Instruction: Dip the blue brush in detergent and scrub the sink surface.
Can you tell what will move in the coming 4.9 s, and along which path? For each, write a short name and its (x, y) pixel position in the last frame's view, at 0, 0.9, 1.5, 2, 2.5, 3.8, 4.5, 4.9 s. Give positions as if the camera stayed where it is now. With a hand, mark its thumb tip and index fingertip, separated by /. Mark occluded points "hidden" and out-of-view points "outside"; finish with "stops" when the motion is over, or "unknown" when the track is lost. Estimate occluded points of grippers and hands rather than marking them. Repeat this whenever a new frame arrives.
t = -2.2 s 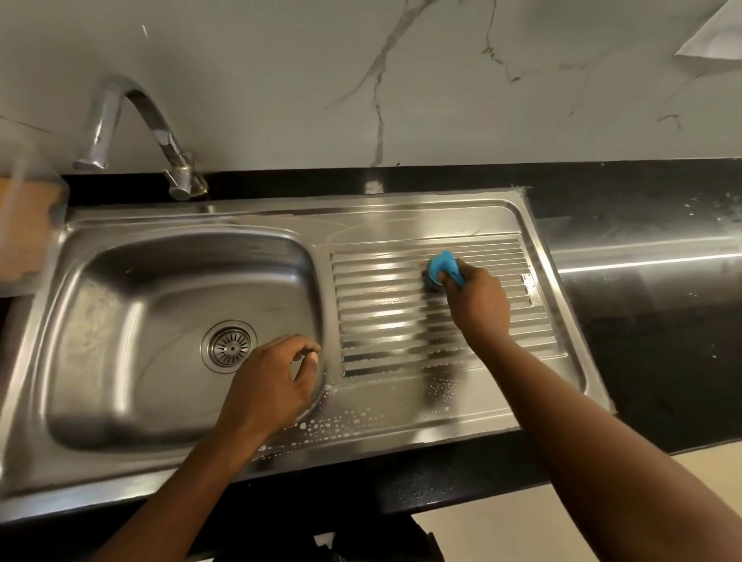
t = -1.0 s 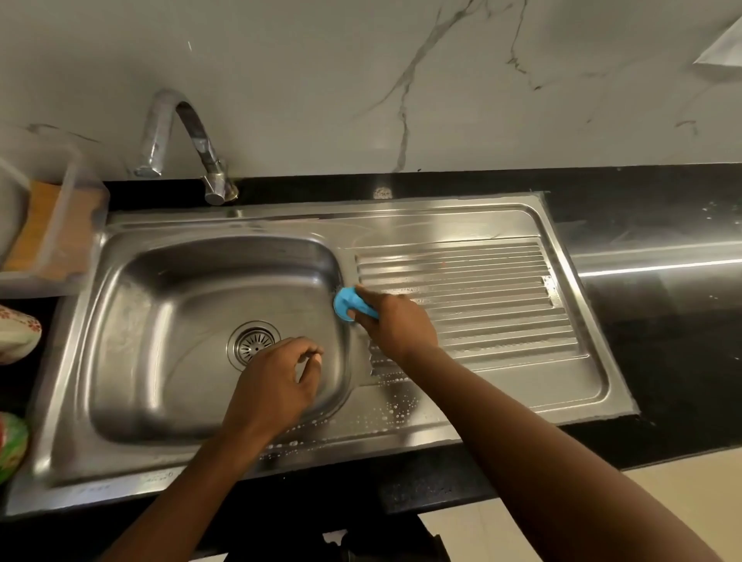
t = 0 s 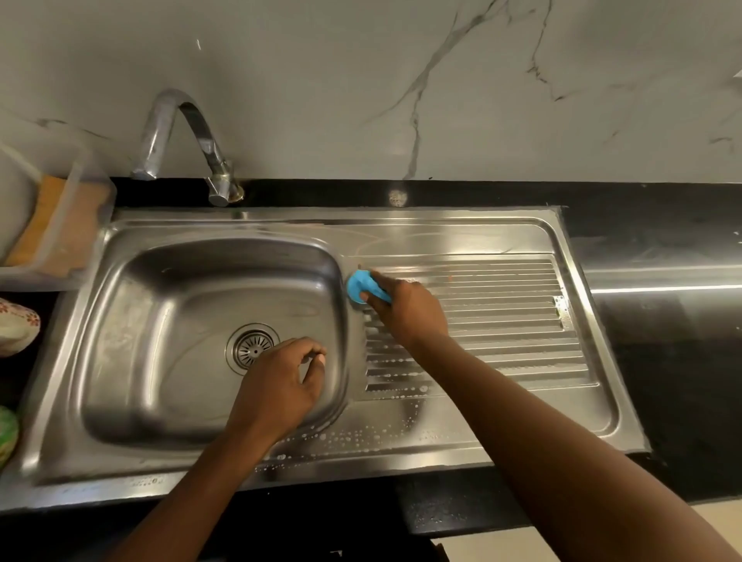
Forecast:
blue scrub brush: (363, 285) (423, 265) (429, 267) (485, 254) (529, 271) (524, 255) (566, 264) (501, 241)
left hand: (320, 358)/(325, 355) (338, 351)/(344, 351) (357, 359)/(362, 359) (390, 359)/(394, 355) (422, 360)/(426, 359) (424, 359)/(430, 355) (424, 354)/(430, 352) (399, 353)/(405, 349)
right hand: (368, 290)/(376, 266) (430, 269)/(439, 250) (435, 273)/(444, 253) (488, 259)/(498, 247) (536, 279)/(542, 263) (528, 261)/(532, 259) (567, 269)/(571, 265) (505, 248)/(510, 244)

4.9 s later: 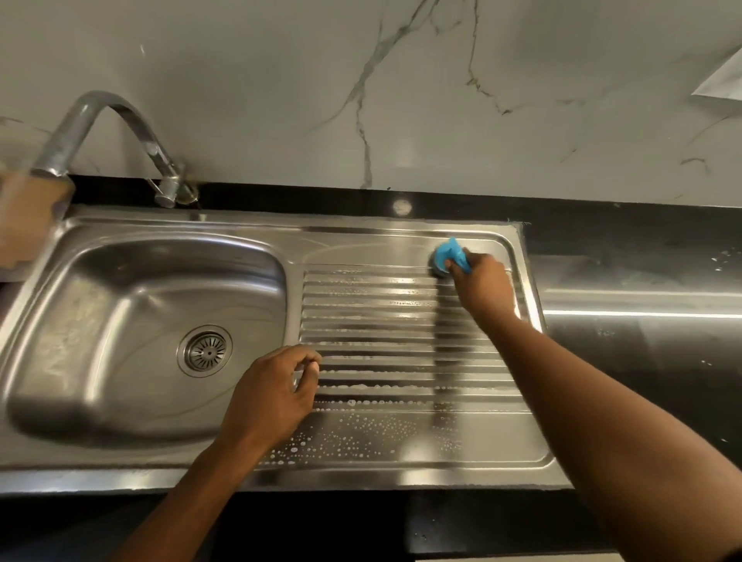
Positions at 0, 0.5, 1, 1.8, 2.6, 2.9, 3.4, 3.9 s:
blue scrub brush: (450, 255) (318, 263) outside outside (160, 285) (335, 264) (343, 232) (384, 231)
left hand: (315, 364)/(323, 360) (222, 372)/(232, 363) (16, 416)/(26, 401) outside (122, 367)/(139, 359) (231, 338)/(239, 335) (263, 330)/(272, 326) (266, 333)/(275, 328)
right hand: (451, 262)/(461, 258) (313, 266)/(330, 269) outside/(27, 334) outside (166, 283)/(172, 295) (333, 266)/(344, 269) (337, 238)/(355, 229) (381, 239)/(403, 228)

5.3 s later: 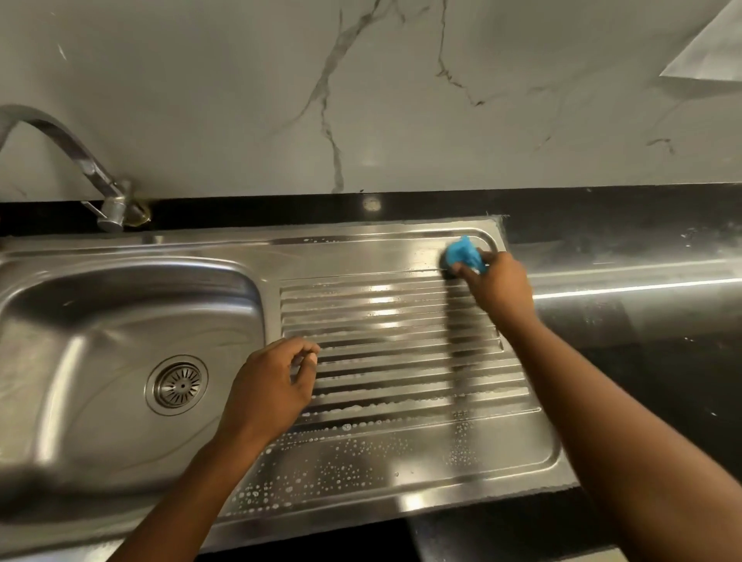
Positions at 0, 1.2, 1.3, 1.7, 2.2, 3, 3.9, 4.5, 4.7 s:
blue scrub brush: (463, 254) (435, 262) (464, 256) (431, 233) (241, 243) (246, 241) (220, 240) (267, 239) (295, 239)
left hand: (312, 356)/(321, 349) (308, 355)/(317, 350) (302, 357)/(312, 351) (249, 370)/(259, 364) (166, 383)/(177, 371) (88, 383)/(108, 375) (78, 374)/(93, 367) (79, 384)/(89, 376) (71, 387)/(83, 377)
right hand: (456, 264)/(472, 262) (429, 273)/(445, 266) (458, 267)/(474, 266) (424, 244)/(441, 243) (239, 255)/(259, 248) (237, 251)/(260, 257) (219, 253)/(238, 258) (263, 246)/(281, 260) (286, 240)/(307, 256)

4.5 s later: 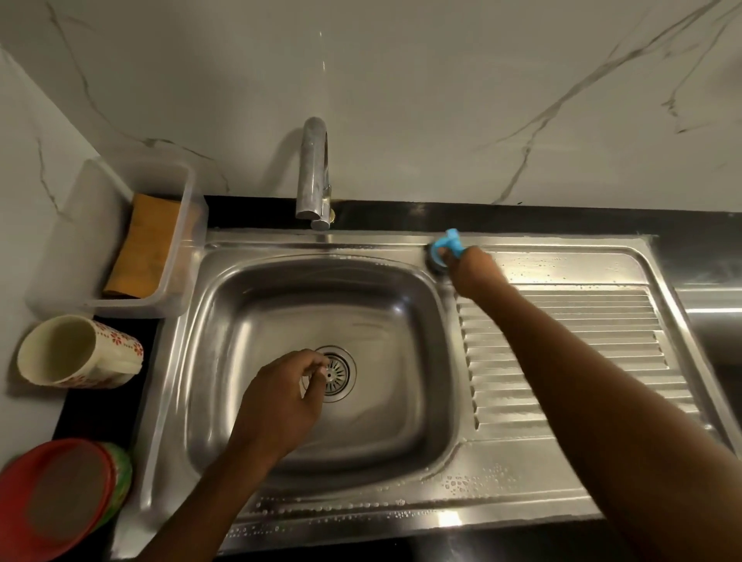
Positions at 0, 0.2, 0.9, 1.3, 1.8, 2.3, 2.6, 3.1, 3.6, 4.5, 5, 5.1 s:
blue scrub brush: (446, 246) (472, 248) (229, 244) (284, 247) (218, 266) (209, 306) (190, 414) (180, 418) (212, 477) (229, 476) (5, 535) (18, 523)
left hand: (322, 371)/(328, 364) (316, 373)/(322, 364) (252, 389)/(261, 380) (255, 394)/(262, 383) (230, 405)/(236, 391) (206, 460)/(223, 433) (197, 504)/(210, 483) (159, 547)/(168, 528) outside outside outside outside
right hand: (446, 253)/(455, 266) (467, 249)/(477, 264) (222, 254)/(241, 260) (282, 262)/(303, 261) (212, 274)/(235, 281) (202, 313)/(225, 326) (183, 427)/(215, 432) (175, 433)/(210, 440) (208, 492)/(253, 476) (231, 500)/(257, 468) (15, 544)/(15, 493) (36, 531)/(23, 488)

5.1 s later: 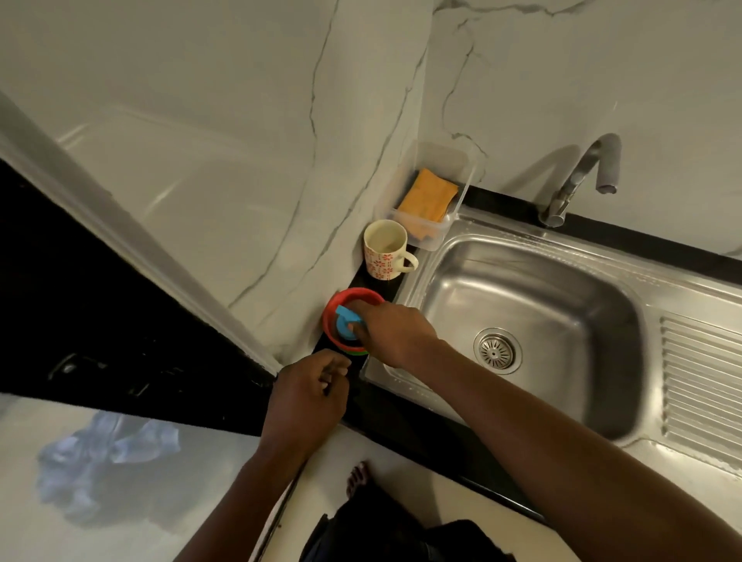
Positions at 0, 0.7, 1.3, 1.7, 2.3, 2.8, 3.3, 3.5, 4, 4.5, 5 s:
blue scrub brush: (348, 320) (450, 325) (447, 280) (447, 280) (434, 304) (424, 343) (431, 361) (423, 362) (431, 371) (481, 397) (513, 406)
left hand: (341, 374)/(353, 364) (414, 348)/(431, 339) (430, 344)/(448, 335) (435, 338)/(452, 330) (433, 340)/(451, 329) (428, 354)/(450, 339) (422, 356)/(444, 343) (422, 355)/(442, 343) (425, 358)/(446, 346) (433, 362)/(456, 348) (431, 360)/(451, 349)
right hand: (358, 327)/(352, 304) (462, 321)/(459, 327) (448, 289)/(443, 285) (452, 292)/(448, 289) (439, 319)/(432, 317) (430, 349)/(428, 350) (434, 355)/(438, 366) (431, 354)/(432, 361) (433, 361)/(433, 356) (482, 387)/(484, 395) (513, 400)/(503, 397)

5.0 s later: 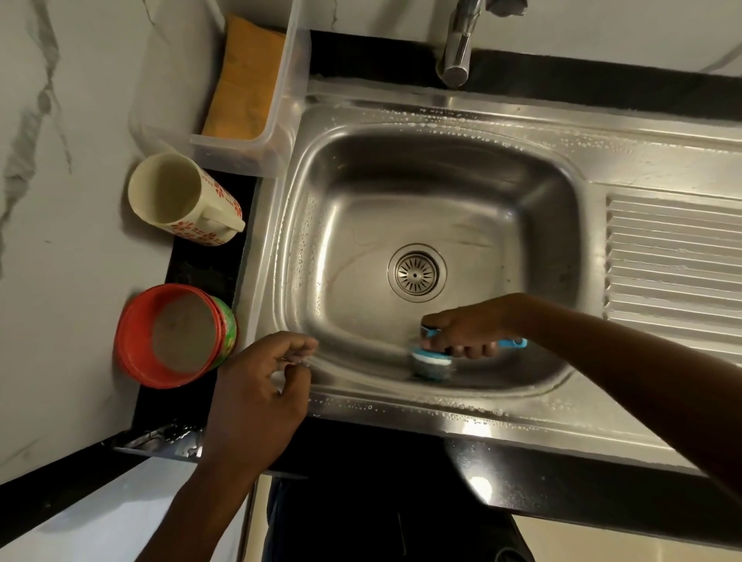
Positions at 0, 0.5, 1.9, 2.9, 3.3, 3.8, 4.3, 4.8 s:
blue scrub brush: (432, 356) (380, 348) (415, 356) (487, 352) (522, 355) (520, 344) (544, 286) (551, 214)
left hand: (296, 364)/(317, 345) (317, 348)/(334, 332) (328, 353)/(345, 336) (350, 351)/(367, 331) (350, 351)/(364, 328) (341, 352)/(356, 332) (345, 358)/(358, 341) (330, 364)/(345, 344)
right hand: (431, 351)/(421, 345) (380, 341)/(382, 342) (413, 347)/(423, 348) (484, 353)/(486, 341) (509, 344)/(528, 339) (514, 337)/(524, 333) (538, 281)/(537, 270) (517, 247)/(508, 240)

